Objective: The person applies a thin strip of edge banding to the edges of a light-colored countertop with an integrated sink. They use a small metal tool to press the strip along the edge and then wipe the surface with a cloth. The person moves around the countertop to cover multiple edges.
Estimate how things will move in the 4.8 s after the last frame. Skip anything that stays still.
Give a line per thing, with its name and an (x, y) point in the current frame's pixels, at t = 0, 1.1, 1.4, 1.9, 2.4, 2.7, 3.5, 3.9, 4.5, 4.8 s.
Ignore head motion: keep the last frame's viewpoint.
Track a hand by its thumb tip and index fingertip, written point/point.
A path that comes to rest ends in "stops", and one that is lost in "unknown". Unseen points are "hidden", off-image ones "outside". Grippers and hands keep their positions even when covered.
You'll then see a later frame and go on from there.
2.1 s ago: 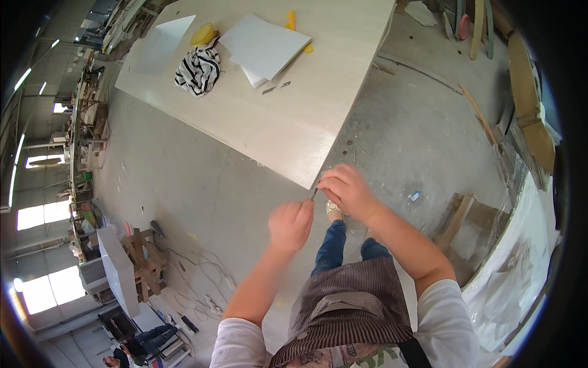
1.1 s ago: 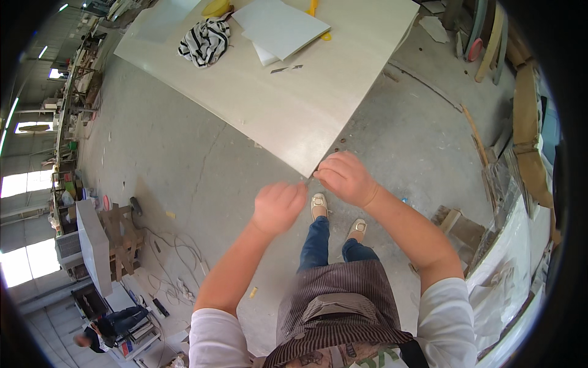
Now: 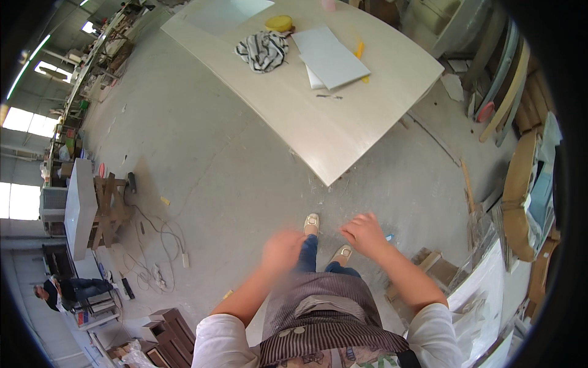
thin metal blade: (300, 202) (246, 148) (235, 95) (213, 61) (211, 56) (210, 56) (218, 63) (229, 70) (246, 88) (256, 99)
small folded gray pad: hidden hidden (230, 113) (214, 70) (212, 63) (211, 64) (221, 72) (232, 81) (249, 101) (258, 113)
short thin edge strip: hidden hidden hidden hidden hidden hidden (284, 57) (291, 72) (285, 92) (263, 172)
left hand: (301, 239)/(301, 237) (234, 159)/(238, 161) (234, 105)/(238, 105) (213, 65)/(212, 65) (211, 59)/(211, 59) (211, 60)/(211, 61) (221, 67)/(220, 68) (232, 75)/(229, 75) (251, 93)/(246, 92) (261, 103)/(255, 102)
right hand: (341, 236)/(343, 231) (245, 136)/(246, 126) (233, 88)/(235, 86) (211, 58)/(214, 56) (208, 52)/(211, 50) (208, 53)/(211, 51) (217, 60)/(218, 58) (229, 67)/(227, 65) (246, 86)/(242, 82) (258, 97)/(254, 93)

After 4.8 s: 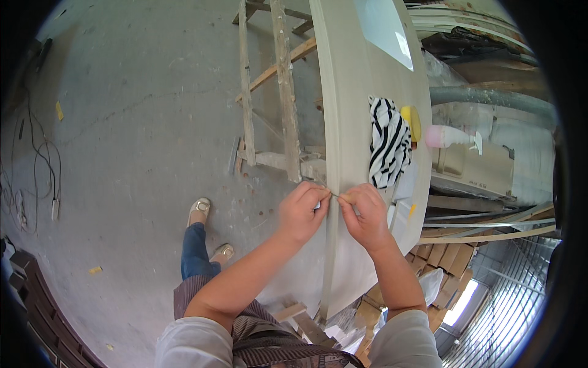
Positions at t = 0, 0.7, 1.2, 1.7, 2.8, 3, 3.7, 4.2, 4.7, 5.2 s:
thin metal blade: (334, 195) (330, 267) (325, 302) (324, 313) (322, 313) (322, 314) (312, 314) (309, 321) (307, 327) (304, 334)
small folded gray pad: (317, 206) (314, 275) (312, 307) hidden hidden hidden hidden hidden hidden hidden
long thin edge strip: hidden (286, 248) (259, 252) (288, 277) stops
left hand: (327, 196)/(326, 192) (323, 267)/(323, 266) (319, 301)/(321, 300) (314, 310)/(320, 308) (310, 311)/(318, 310) (310, 312)/(319, 310) (298, 312)/(306, 309) (280, 312)/(283, 308) (300, 303)/(289, 304) (277, 283)/(263, 280)
right hand: (341, 201)/(347, 200) (335, 272)/(339, 273) (330, 306)/(332, 307) (328, 317)/(332, 319) (321, 317)/(325, 320) (321, 317)/(325, 320) (315, 319)/(319, 320) (317, 329)/(320, 328) (311, 337)/(314, 338) (306, 340)/(308, 340)

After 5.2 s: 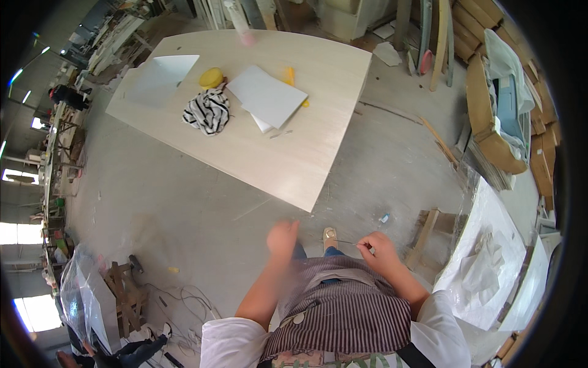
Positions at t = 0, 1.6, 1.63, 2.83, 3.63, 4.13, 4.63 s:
thin metal blade: (347, 243) (273, 187) (271, 188) (267, 183) (269, 184) (261, 178) (262, 179)
left hand: (293, 222)/(290, 228) (245, 173)/(249, 168) (251, 175)/(256, 170) (264, 175)/(264, 175) (267, 178)/(267, 177) (260, 171)/(260, 169) (259, 172)/(260, 170)
right hand: (359, 248)/(362, 246) (279, 200)/(277, 200) (278, 200)/(275, 199) (265, 187)/(265, 191) (271, 189)/(270, 193) (263, 183)/(262, 187) (264, 184)/(263, 187)

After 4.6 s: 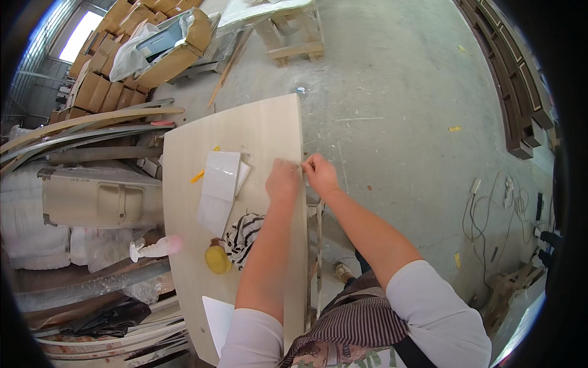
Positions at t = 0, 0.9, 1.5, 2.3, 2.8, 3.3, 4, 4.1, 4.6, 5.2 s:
thin metal blade: (300, 166) (301, 169) (301, 184) (303, 202) (303, 213) (303, 226) (305, 242) (305, 243) (303, 255) (302, 241)
left hand: (293, 168)/(292, 170) (294, 170)/(292, 172) (293, 186)/(292, 187) (295, 206)/(292, 206) (295, 216)/(293, 217) (296, 230)/(294, 230) (296, 246)/(298, 244) (297, 247)/(298, 246) (297, 260)/(297, 258) (295, 244)/(295, 243)
right hand: (304, 163)/(309, 164) (304, 167)/(307, 170) (305, 183)/(309, 185) (307, 201)/(311, 202) (306, 213)/(310, 214) (307, 226)/(312, 226) (308, 242)/(313, 242) (309, 244)/(313, 244) (308, 255)/(312, 254) (306, 241)/(311, 242)

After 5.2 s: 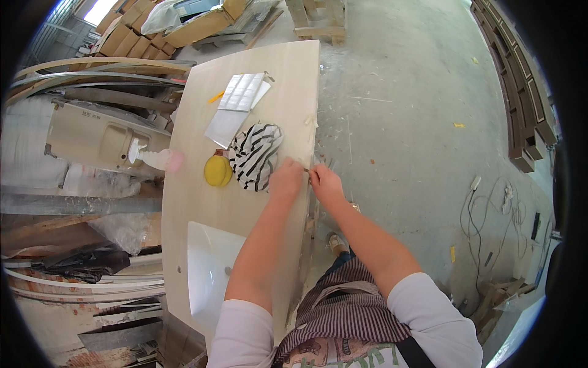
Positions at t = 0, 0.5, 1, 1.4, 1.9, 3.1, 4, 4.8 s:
thin metal blade: (306, 170) (306, 181) (305, 186) (307, 186) (304, 187) (303, 194) (307, 186) (303, 209)
left hand: (298, 171)/(299, 170) (297, 182)/(298, 182) (297, 187)/(296, 187) (298, 187)/(296, 186) (296, 190)/(295, 189) (295, 195)/(294, 196) (301, 187)/(301, 187) (294, 209)/(293, 210)
right hand: (310, 170)/(314, 173) (309, 183)/(313, 185) (309, 187)/(313, 188) (312, 184)/(315, 187) (309, 186)/(313, 188) (308, 196)/(312, 196) (312, 186)/(315, 187) (306, 209)/(310, 211)

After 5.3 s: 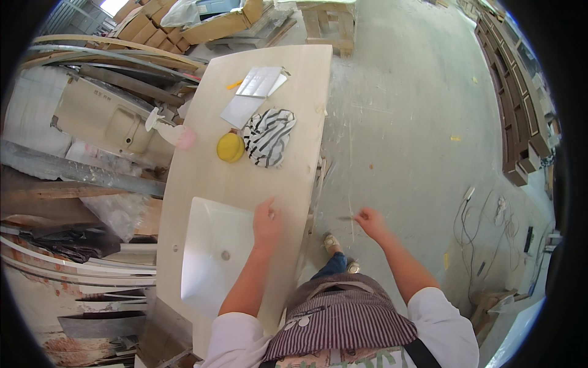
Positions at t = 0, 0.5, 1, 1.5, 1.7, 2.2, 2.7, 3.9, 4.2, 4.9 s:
thin metal blade: (346, 218) (359, 234) (372, 227) (384, 220) (385, 198) (360, 186) (352, 210) (316, 187) (313, 182) (313, 181)
left hand: (279, 210)/(274, 202) (300, 195)/(287, 176) (323, 160)/(306, 136) (339, 135)/(340, 116) (351, 170)/(353, 163) (354, 195)/(356, 193) (354, 215)/(353, 212) (304, 190)/(303, 187) (306, 183)/(305, 180) (306, 182)/(305, 183)
right hand: (354, 218)/(359, 218) (368, 234)/(372, 234) (376, 241)/(380, 242) (390, 221)/(393, 223) (394, 201)/(396, 205) (374, 190)/(370, 194) (356, 204)/(354, 199) (319, 189)/(318, 188) (318, 183)/(321, 186) (318, 183)/(320, 186)

